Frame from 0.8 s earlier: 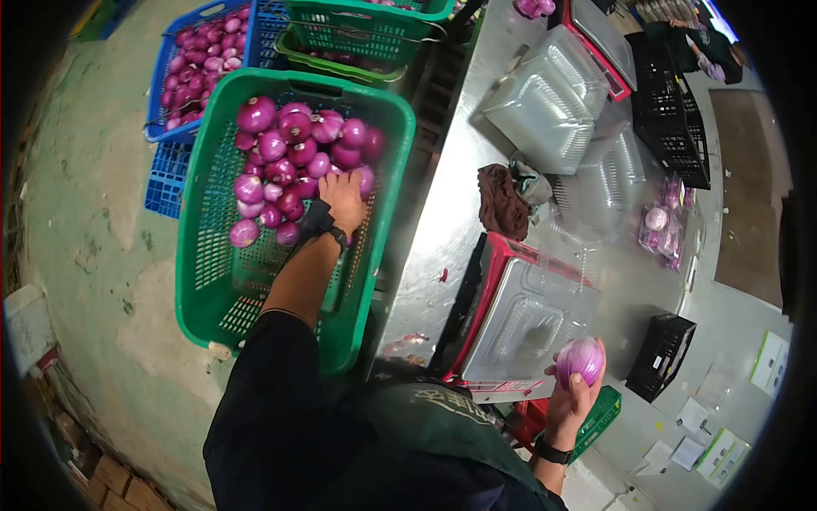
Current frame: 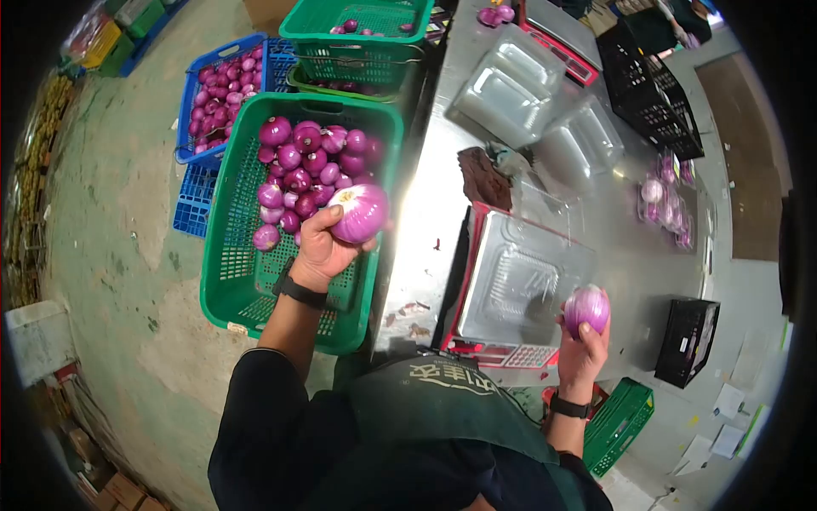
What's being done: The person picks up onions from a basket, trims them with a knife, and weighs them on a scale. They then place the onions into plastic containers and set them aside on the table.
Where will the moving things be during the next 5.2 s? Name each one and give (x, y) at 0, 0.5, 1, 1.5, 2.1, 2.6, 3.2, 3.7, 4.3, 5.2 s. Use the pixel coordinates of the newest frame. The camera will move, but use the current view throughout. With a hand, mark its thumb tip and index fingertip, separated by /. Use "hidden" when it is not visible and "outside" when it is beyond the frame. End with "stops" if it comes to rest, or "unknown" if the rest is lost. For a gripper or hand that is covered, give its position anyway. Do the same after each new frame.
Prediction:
pale purple peeled onion: (587, 310) (590, 323) (572, 297) (546, 295) (546, 295) (580, 305) (629, 268) (647, 209) (659, 213) (659, 213)
large purple peeled onion: (357, 212) (436, 253) (545, 309) (511, 299) (511, 299) (548, 304) (623, 243) (639, 185) (652, 192) (652, 192)
clear plastic clamshell container: (521, 286) (521, 286) (521, 286) (526, 289) (523, 294) (556, 300) (622, 254) (643, 196) (656, 203) (656, 203)
left hand: (338, 208)/(364, 187) (411, 256)/(460, 238) (556, 340)/(576, 311) (513, 317)/(502, 278) (493, 326)/(490, 321) (539, 327)/(539, 304) (582, 336)/(574, 320) (571, 321)/(565, 308) (559, 296)/(547, 284) (327, 299)/(324, 292)
right hand: (589, 324)/(601, 289) (601, 351)/(611, 313) (581, 330)/(612, 298) (586, 291)/(602, 271) (561, 360)/(583, 315) (599, 343)/(599, 316) (645, 273)/(632, 267) (639, 215)/(651, 201) (647, 183)/(651, 176) (571, 171)/(576, 170)

